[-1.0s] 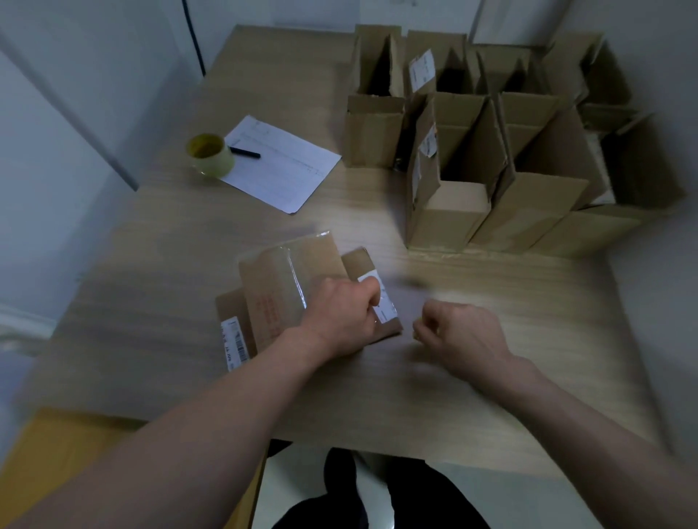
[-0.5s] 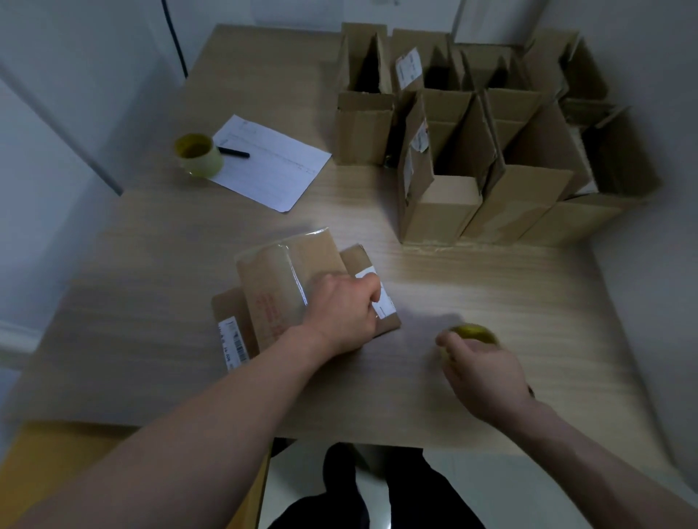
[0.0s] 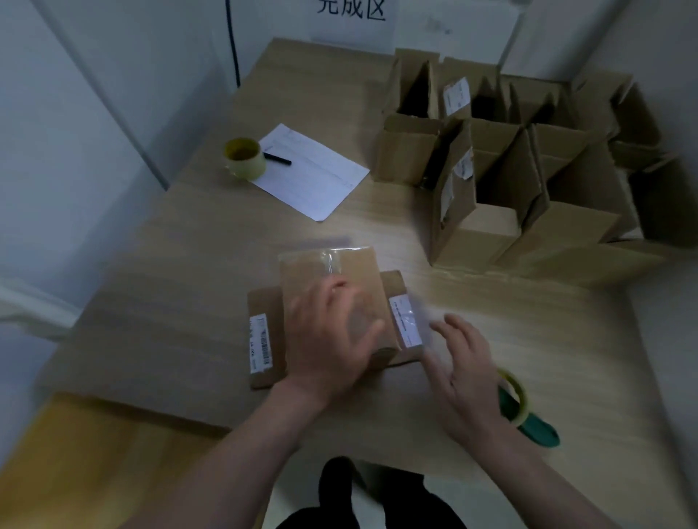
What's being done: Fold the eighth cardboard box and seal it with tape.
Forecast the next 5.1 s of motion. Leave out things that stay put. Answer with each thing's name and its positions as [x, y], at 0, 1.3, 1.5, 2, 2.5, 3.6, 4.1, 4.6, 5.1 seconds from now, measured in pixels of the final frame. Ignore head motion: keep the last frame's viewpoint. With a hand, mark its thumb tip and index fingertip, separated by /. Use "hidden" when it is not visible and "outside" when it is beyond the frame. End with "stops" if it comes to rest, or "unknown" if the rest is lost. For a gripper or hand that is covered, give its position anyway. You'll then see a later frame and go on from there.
left hand: [377, 318]/[354, 291] [313, 323]/[304, 299] [312, 322]/[303, 300] [358, 355]/[303, 303] [353, 352]/[311, 296] [378, 353]/[340, 284] [355, 295]/[328, 263] [304, 253]/[290, 260] [320, 316]/[280, 294]
right hand: [426, 346]/[430, 325] [258, 240]/[263, 245] [336, 243]/[349, 212] [366, 304]/[361, 280] [365, 305]/[366, 277] [324, 245]/[335, 255] [358, 238]/[362, 257] [362, 236]/[358, 247] [383, 296]/[373, 313]

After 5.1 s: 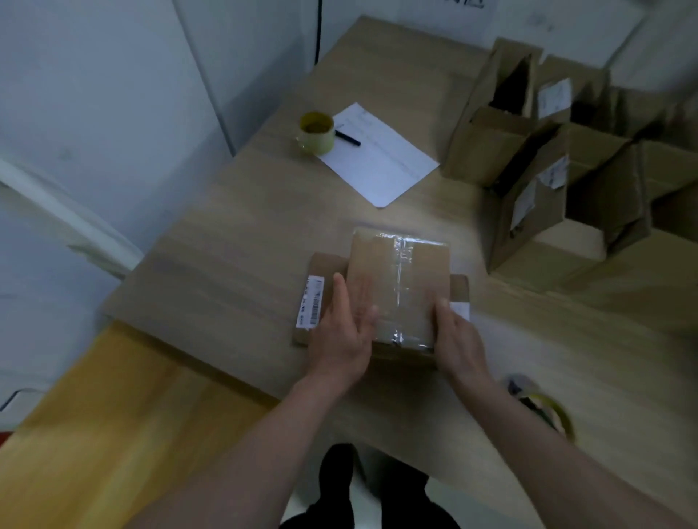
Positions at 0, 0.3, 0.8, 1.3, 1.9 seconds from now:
small cardboard box with taped bottom: [397, 297] [407, 259] [408, 312] [441, 260] [485, 191]
left hand: [375, 302]/[337, 272] [349, 291]/[347, 252] [371, 270]/[373, 283] [386, 259]/[397, 235] [437, 187]/[442, 166]
right hand: [441, 296]/[424, 311] [481, 271]/[438, 285] [497, 281]/[453, 286] [518, 253]/[507, 259] [537, 191]/[530, 186]

